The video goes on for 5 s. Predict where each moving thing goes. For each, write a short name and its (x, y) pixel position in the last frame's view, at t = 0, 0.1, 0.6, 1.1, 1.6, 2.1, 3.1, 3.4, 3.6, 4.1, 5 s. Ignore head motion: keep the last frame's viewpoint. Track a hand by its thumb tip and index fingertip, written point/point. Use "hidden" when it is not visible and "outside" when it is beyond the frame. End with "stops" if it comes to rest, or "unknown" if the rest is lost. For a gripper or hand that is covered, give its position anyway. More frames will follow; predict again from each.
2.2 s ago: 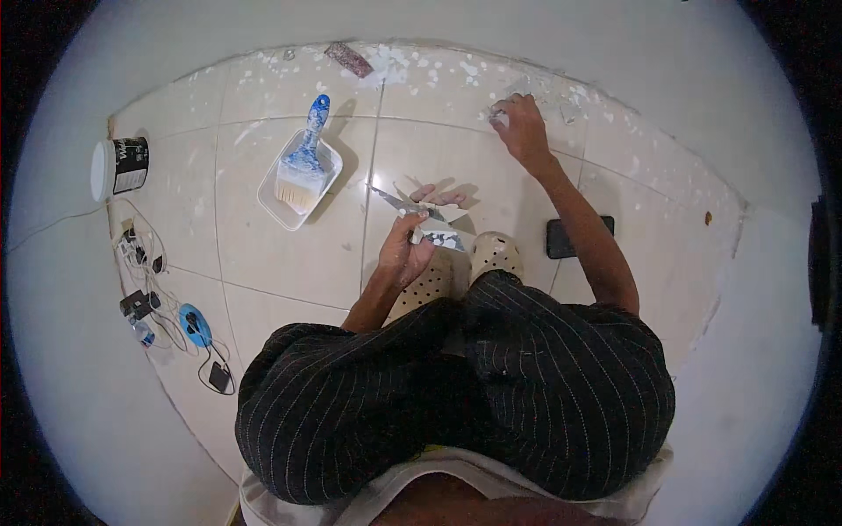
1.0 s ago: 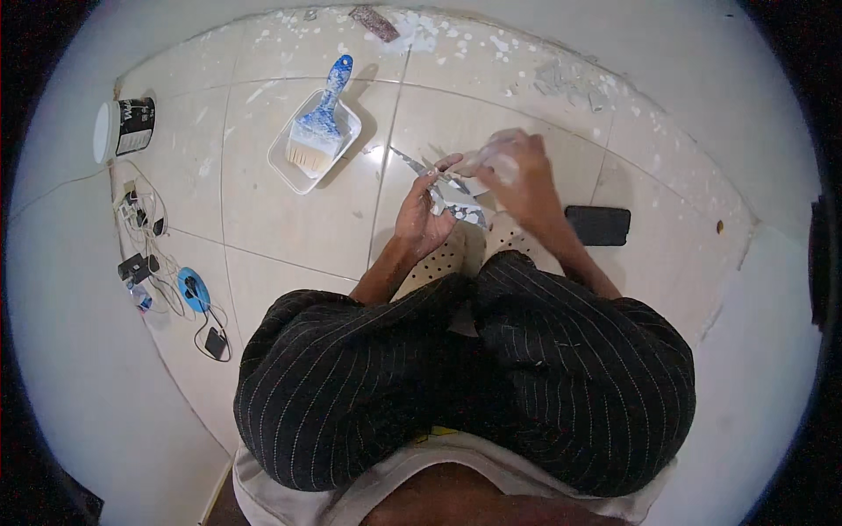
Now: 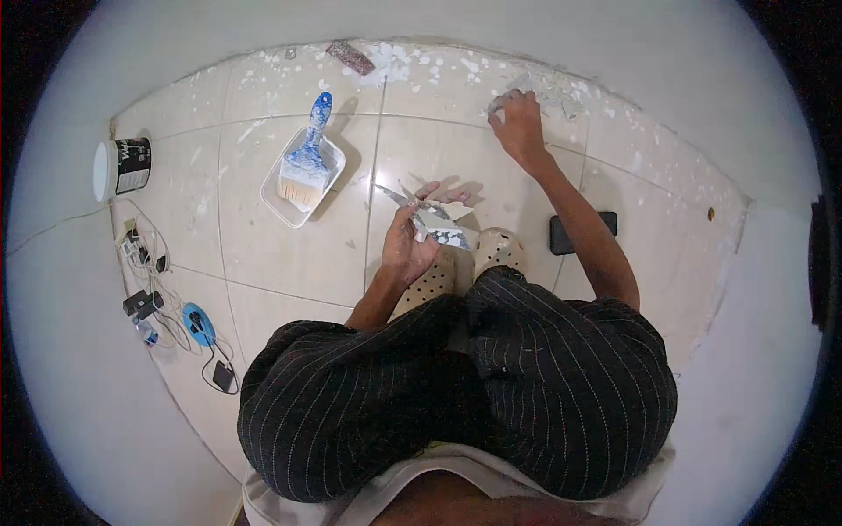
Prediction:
left hand: (413, 197)/(437, 181) (412, 196)/(435, 180) (415, 194)/(439, 180) (413, 195)/(441, 180) (408, 196)/(433, 181) (408, 198)/(435, 183) (411, 196)/(439, 183) (413, 197)/(439, 182) (411, 196)/(439, 181) (400, 199)/(428, 186) (390, 203)/(418, 184)
right hand: (493, 117)/(494, 109) (491, 124)/(494, 116) (446, 222)/(442, 208) (451, 214)/(449, 199) (485, 111)/(483, 94) (494, 109)/(482, 104) (448, 223)/(443, 208) (455, 196)/(456, 183) (459, 122)/(460, 111) (448, 103)/(447, 92) (448, 122)/(454, 116)

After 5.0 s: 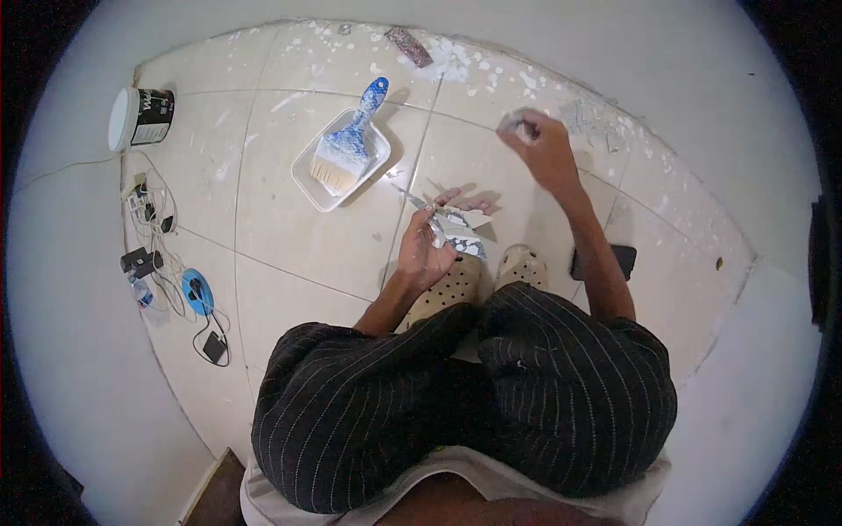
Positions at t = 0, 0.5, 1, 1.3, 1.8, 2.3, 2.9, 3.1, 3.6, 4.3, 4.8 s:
left hand: (431, 203)/(461, 189) (444, 203)/(473, 189) (444, 203)/(477, 191) (446, 199)/(481, 188) (438, 203)/(467, 191) (437, 199)/(468, 188) (438, 201)/(469, 186) (440, 201)/(470, 187) (438, 202)/(468, 187) (442, 193)/(479, 182) (442, 193)/(478, 180)
right hand: (504, 134)/(510, 129) (476, 234)/(474, 217) (506, 212)/(507, 197) (519, 146)/(520, 134) (507, 122)/(509, 109) (509, 125)/(509, 117) (526, 129)/(529, 118) (519, 135)/(520, 120) (517, 124)/(519, 120) (502, 209)/(505, 191) (488, 230)/(484, 211)

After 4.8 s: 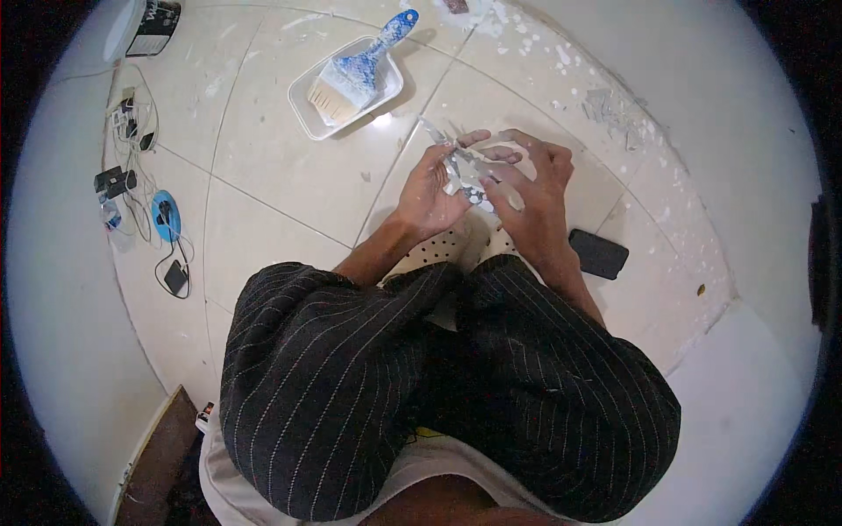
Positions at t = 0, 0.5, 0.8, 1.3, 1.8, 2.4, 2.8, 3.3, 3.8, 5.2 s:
bunch of grey and white paint flakes: (470, 174) (468, 179) (467, 180) (458, 180) (460, 183) (449, 179) (449, 179) (455, 179) (480, 190) (487, 199)
left hand: (451, 138)/(491, 134) (446, 140)/(489, 136) (447, 145)/(486, 142) (430, 143)/(468, 138) (435, 146)/(469, 140) (425, 152)/(455, 143) (423, 150)/(455, 141) (425, 150)/(459, 142) (456, 158)/(488, 152) (468, 159)/(504, 156)
right hand: (493, 187)/(493, 166) (552, 121)/(555, 112) (513, 79)/(516, 67) (485, 42)/(476, 30) (489, 50)/(482, 36) (473, 39)/(472, 34) (476, 38)/(478, 33) (490, 78)/(492, 65) (495, 206)/(496, 179) (557, 114)/(561, 106)

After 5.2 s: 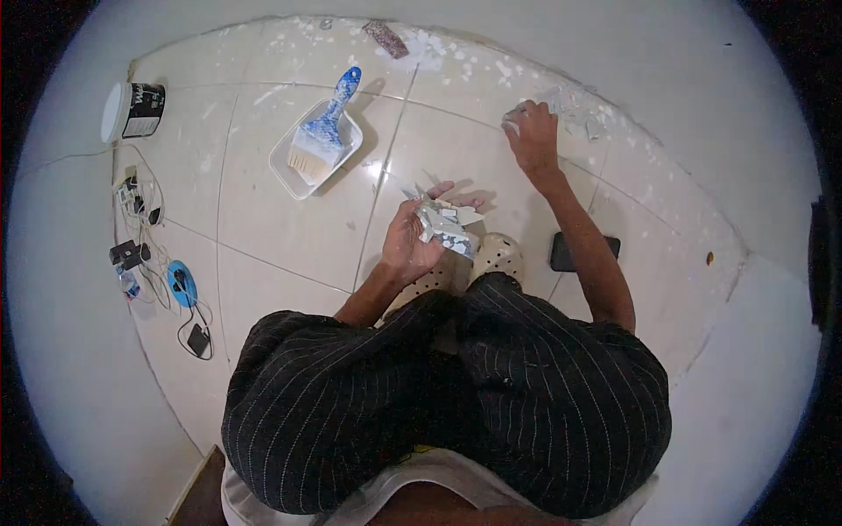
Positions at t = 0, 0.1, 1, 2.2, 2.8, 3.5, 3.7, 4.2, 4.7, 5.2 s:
right hand: (506, 127)/(508, 118) (506, 126)/(507, 117) (458, 227)/(460, 207) (536, 125)/(544, 116) (510, 179)/(515, 169) (479, 224)/(484, 206) (532, 188)/(539, 175) (541, 130)/(549, 118) (536, 136)/(545, 127) (481, 215)/(487, 195)

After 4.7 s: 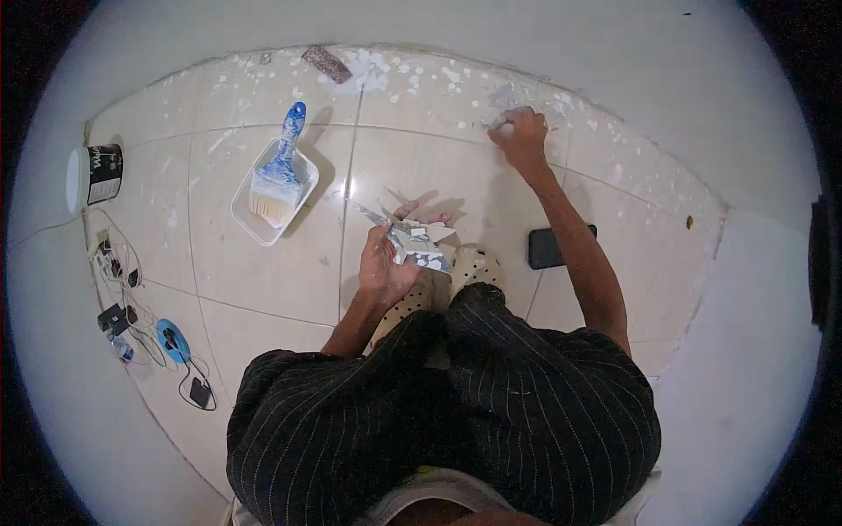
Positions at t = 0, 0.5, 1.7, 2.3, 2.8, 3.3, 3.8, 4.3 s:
right hand: (491, 134)/(499, 123) (447, 230)/(449, 209) (484, 128)/(492, 118) (474, 167)/(484, 154) (426, 242)/(425, 222) (488, 137)/(494, 122) (486, 116)/(495, 106) (459, 140)/(466, 128)

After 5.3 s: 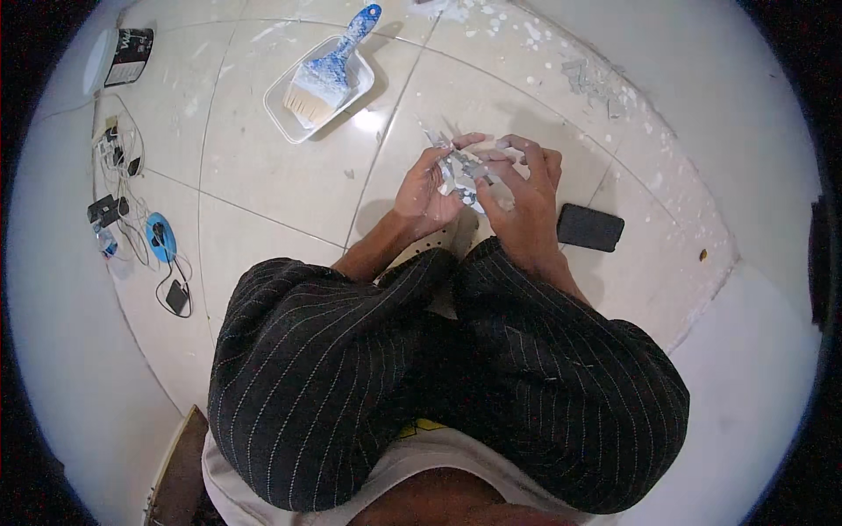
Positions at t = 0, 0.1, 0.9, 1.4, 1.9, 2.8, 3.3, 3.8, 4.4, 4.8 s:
right hand: (486, 185)/(490, 163) (489, 184)/(492, 165) (593, 127)/(602, 120) (585, 129)/(594, 123) (546, 147)/(555, 135) (550, 150)/(556, 136) (606, 125)/(620, 124) (604, 128)/(618, 125) (549, 135)/(555, 129) (613, 117)/(624, 117)

